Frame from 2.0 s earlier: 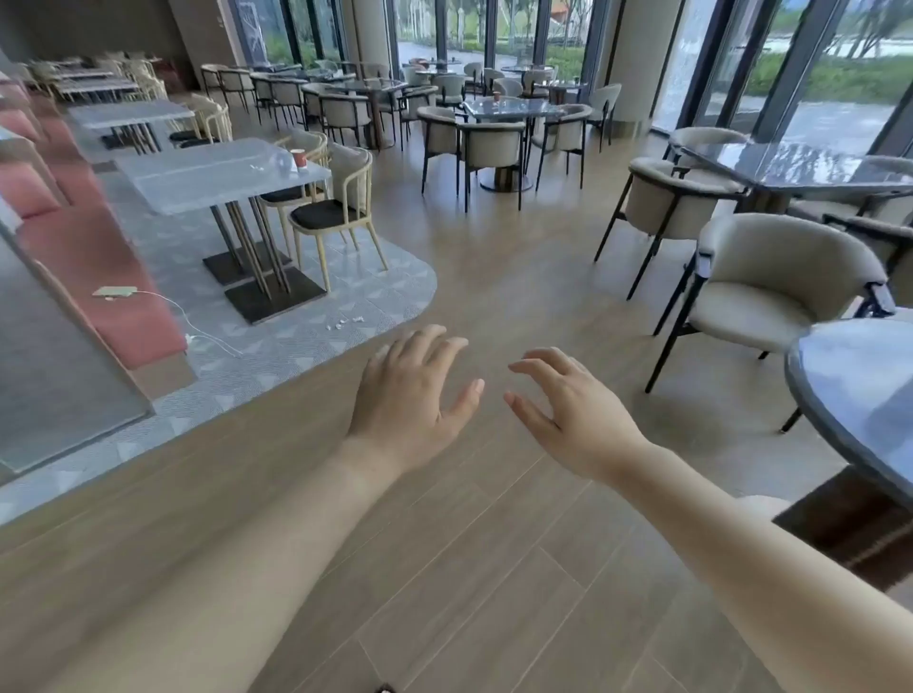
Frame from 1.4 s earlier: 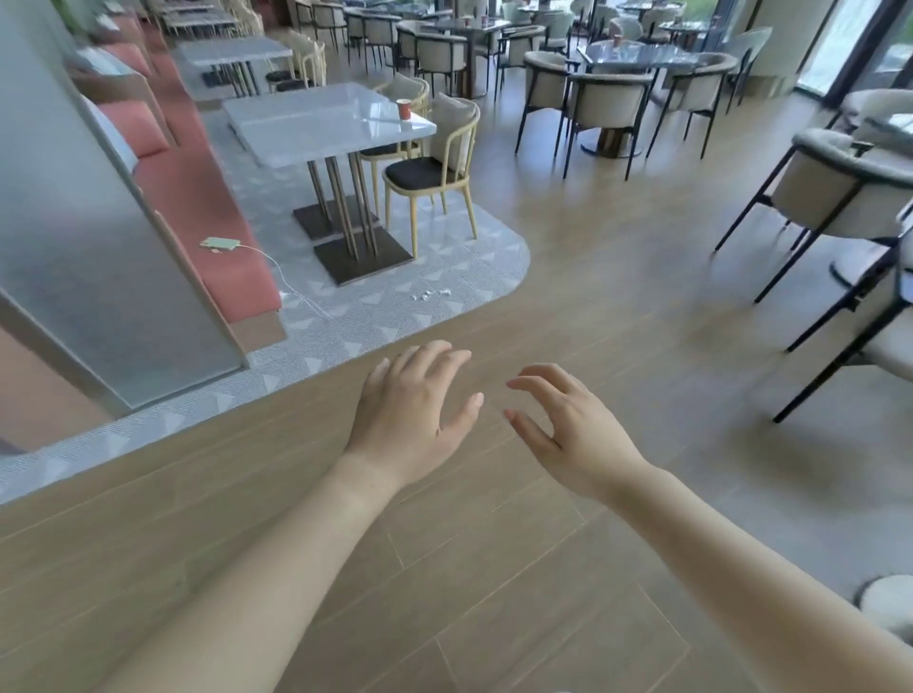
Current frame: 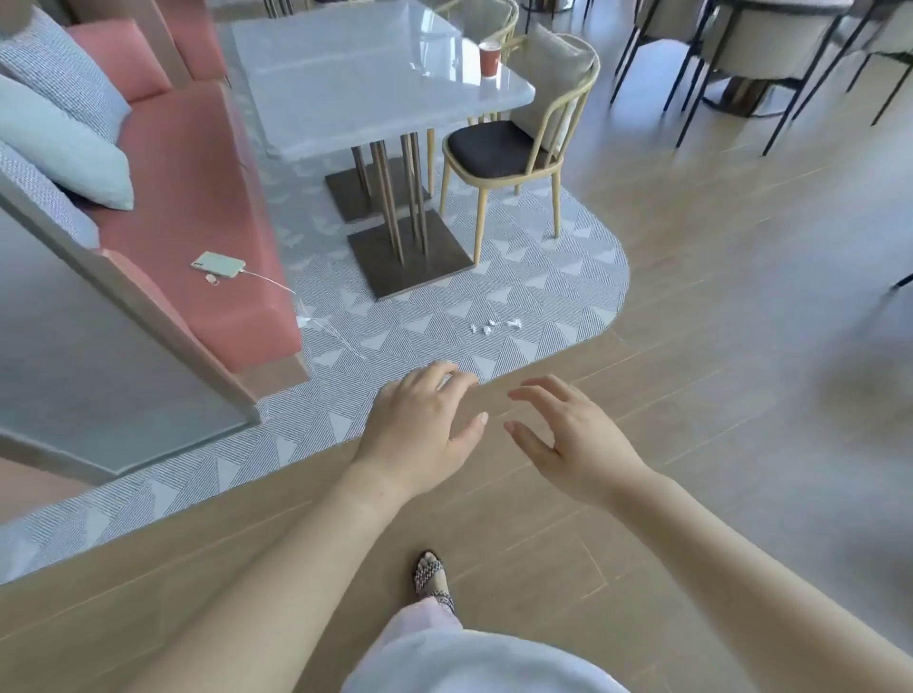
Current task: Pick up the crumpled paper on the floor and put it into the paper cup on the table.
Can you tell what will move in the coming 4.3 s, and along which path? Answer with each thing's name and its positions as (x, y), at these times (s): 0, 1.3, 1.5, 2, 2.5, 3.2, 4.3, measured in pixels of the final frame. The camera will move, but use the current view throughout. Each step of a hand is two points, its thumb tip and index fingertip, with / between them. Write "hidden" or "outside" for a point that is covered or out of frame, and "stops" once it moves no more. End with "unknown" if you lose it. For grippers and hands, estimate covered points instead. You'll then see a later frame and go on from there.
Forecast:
left hand: (483, 413)/(474, 379) (500, 156)/(501, 150) (499, 144)/(504, 140) (497, 171)/(498, 175) (505, 241)/(505, 242) (498, 314)/(496, 313) (478, 332)/(479, 323)
right hand: (508, 423)/(507, 394) (510, 164)/(510, 158) (511, 153)/(513, 148) (508, 179)/(513, 181) (513, 246)/(515, 248) (509, 319)/(510, 318) (503, 339)/(503, 334)

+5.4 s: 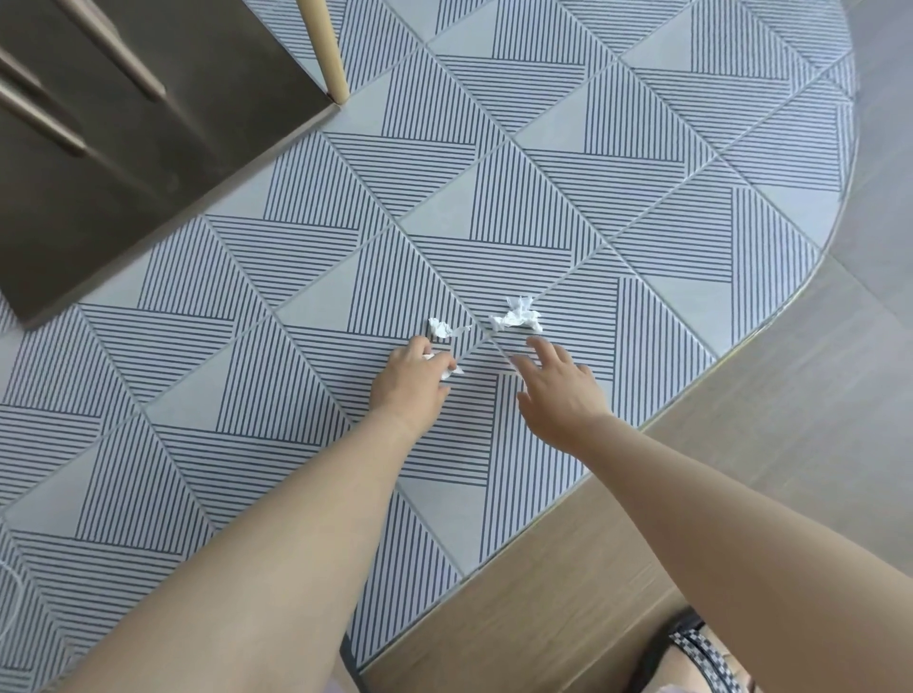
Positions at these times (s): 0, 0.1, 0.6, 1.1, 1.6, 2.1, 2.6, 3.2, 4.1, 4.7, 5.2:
large crumpled white paper: (518, 314) (518, 314) (518, 330) (512, 343) (496, 353) (481, 359) (485, 377) (491, 378) hidden hidden hidden
small crumpled white paper: (439, 329) (439, 329) (464, 334) (470, 339) (461, 350) (456, 355) (466, 370) (451, 364) hidden hidden hidden
left hand: (446, 382)/(452, 363) (445, 384)/(453, 372) (462, 347)/(465, 322) (459, 351)/(464, 329) (447, 358)/(459, 343) (467, 369)/(469, 328) (461, 375)/(474, 364) (453, 371)/(457, 359) unknown
right hand: (523, 386)/(515, 353) (526, 381)/(517, 347) (518, 372)/(504, 333) (525, 370)/(501, 336) (508, 356)/(496, 346) (490, 373)/(480, 338) (494, 376)/(488, 375) (493, 376)/(487, 370) unknown

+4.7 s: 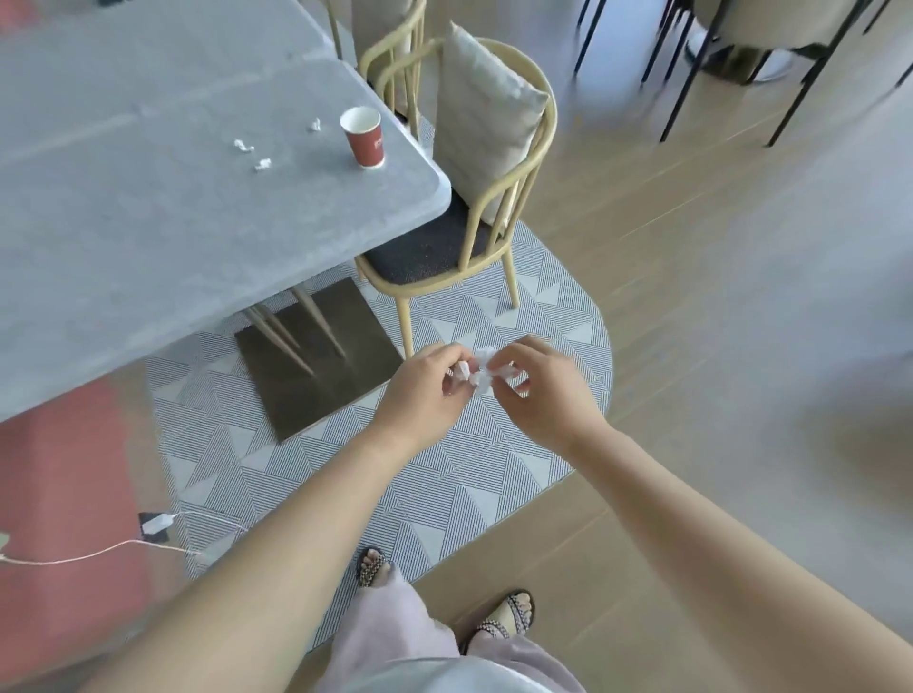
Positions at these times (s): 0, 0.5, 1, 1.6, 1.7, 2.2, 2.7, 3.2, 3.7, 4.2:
red paper cup: (364, 137) (364, 137) (364, 137) (364, 137) (364, 137) (364, 137) (355, 143) (286, 157) (222, 156) (211, 145)
large crumpled white paper: (505, 376) (419, 259) (341, 171) (361, 101) (365, 105) (366, 111) hidden hidden hidden hidden
small crumpled white paper: (462, 372) (383, 254) (313, 167) (343, 103) (345, 105) hidden hidden hidden hidden hidden
left hand: (476, 380)/(476, 369) (398, 259)/(398, 250) (325, 170)/(324, 164) (343, 112)/(349, 92) (347, 113)/(350, 91) (339, 116)/(348, 103) (333, 123)/(339, 127) (265, 149)/(267, 147) (216, 149)/(200, 149) (209, 141)/(178, 111)
right hand: (498, 379)/(490, 371) (410, 262)/(403, 257) (335, 172)/(333, 167) (360, 102)/(355, 99) (364, 106)/(358, 100) (365, 113)/(357, 109) (352, 128)/(349, 123) (291, 145)/(291, 150) (230, 138)/(228, 143) (240, 133)/(226, 126)

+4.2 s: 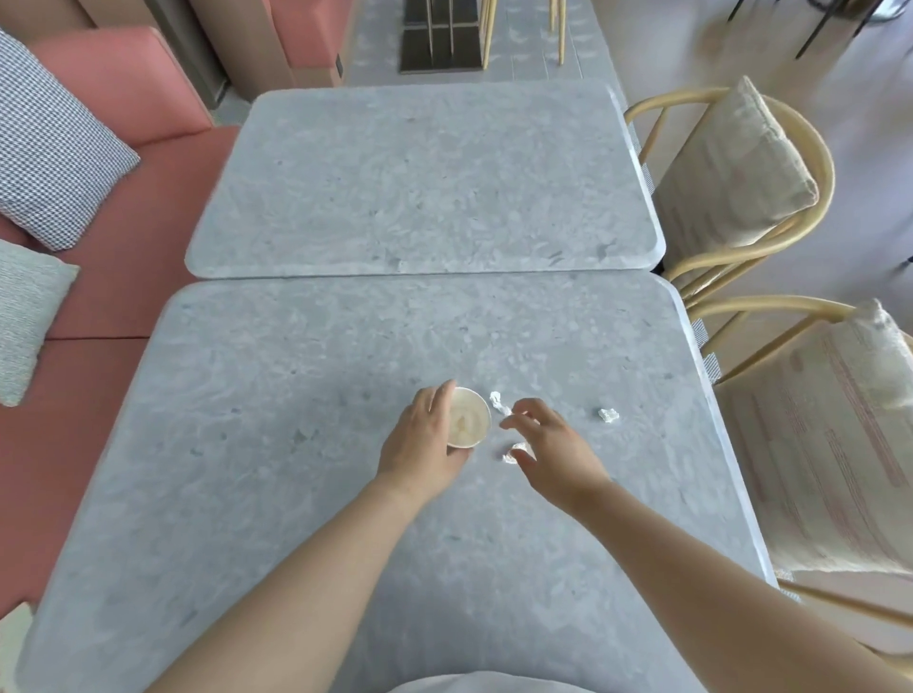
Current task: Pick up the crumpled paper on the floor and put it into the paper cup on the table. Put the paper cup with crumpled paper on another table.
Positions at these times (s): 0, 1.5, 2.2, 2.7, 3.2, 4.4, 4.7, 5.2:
red paper cup: (466, 417) (519, 401) (562, 419) (557, 423) (557, 418) outside outside outside
oval white paper wad: (515, 454) (575, 434) hidden hidden hidden hidden hidden hidden
round white paper wad: (608, 416) (608, 416) (597, 439) (591, 411) hidden hidden hidden hidden
left hand: (471, 443)/(451, 377) (527, 420)/(508, 364) (580, 441)/(553, 382) (583, 455)/(550, 379) (544, 463)/(526, 407) outside/(881, 660) outside outside
right hand: (516, 446)/(502, 420) (581, 433)/(565, 416) (606, 431)/(590, 435) (592, 417)/(584, 403) (575, 457)/(559, 430) outside outside outside

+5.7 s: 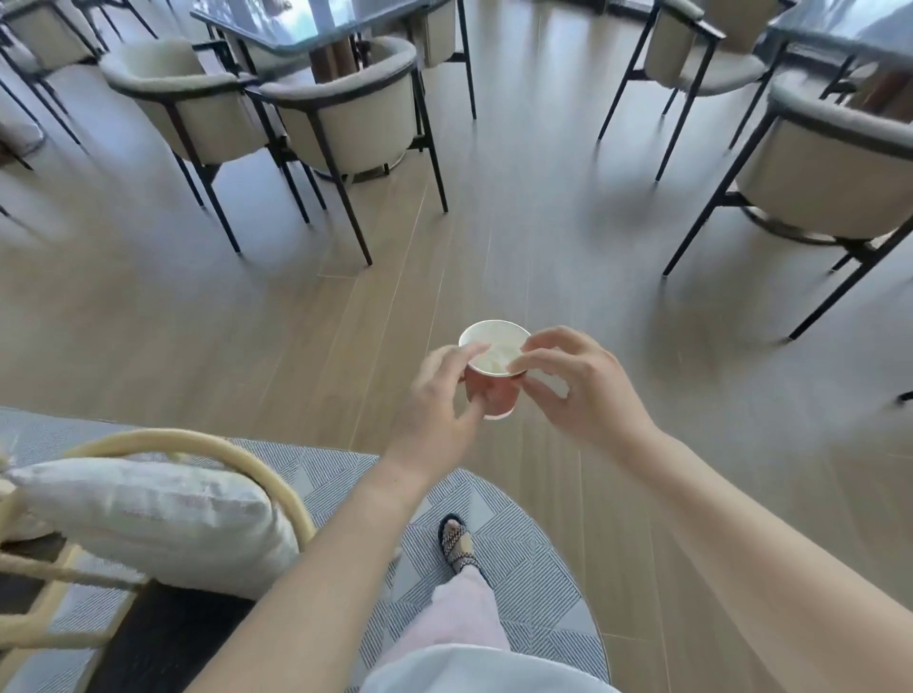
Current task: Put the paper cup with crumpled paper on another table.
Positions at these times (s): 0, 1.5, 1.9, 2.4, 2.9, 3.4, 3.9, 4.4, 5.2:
red paper cup: (494, 367) (479, 10) outside outside outside (647, 0) outside outside outside
left hand: (488, 387)/(492, 347) (477, 23)/outside (521, 1)/outside outside outside (638, 7)/(641, 2) outside outside outside
right hand: (521, 380)/(512, 371) (488, 21)/(484, 15) outside outside (591, 1)/outside (650, 9)/(652, 6) outside outside outside

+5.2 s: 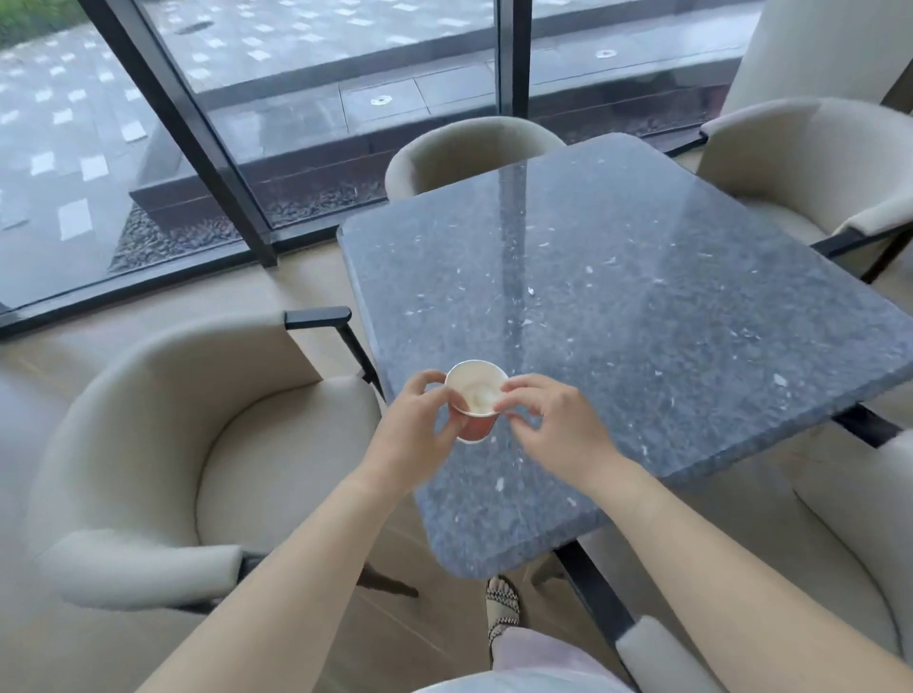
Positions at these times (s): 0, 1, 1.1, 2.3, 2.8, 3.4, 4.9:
red paper cup: (475, 399) (497, 266) (500, 268) (496, 280) (479, 277) (337, 340) hidden
left hand: (464, 417)/(463, 411) (492, 282)/(486, 280) (496, 283)/(489, 282) (489, 295)/(484, 293) (474, 293)/(469, 293) (345, 361)/(335, 355) unknown
right hand: (515, 417)/(497, 410) (519, 283)/(514, 261) (523, 282)/(519, 258) (531, 267)/(523, 265) (509, 272)/(487, 268) (358, 365)/(348, 362) unknown

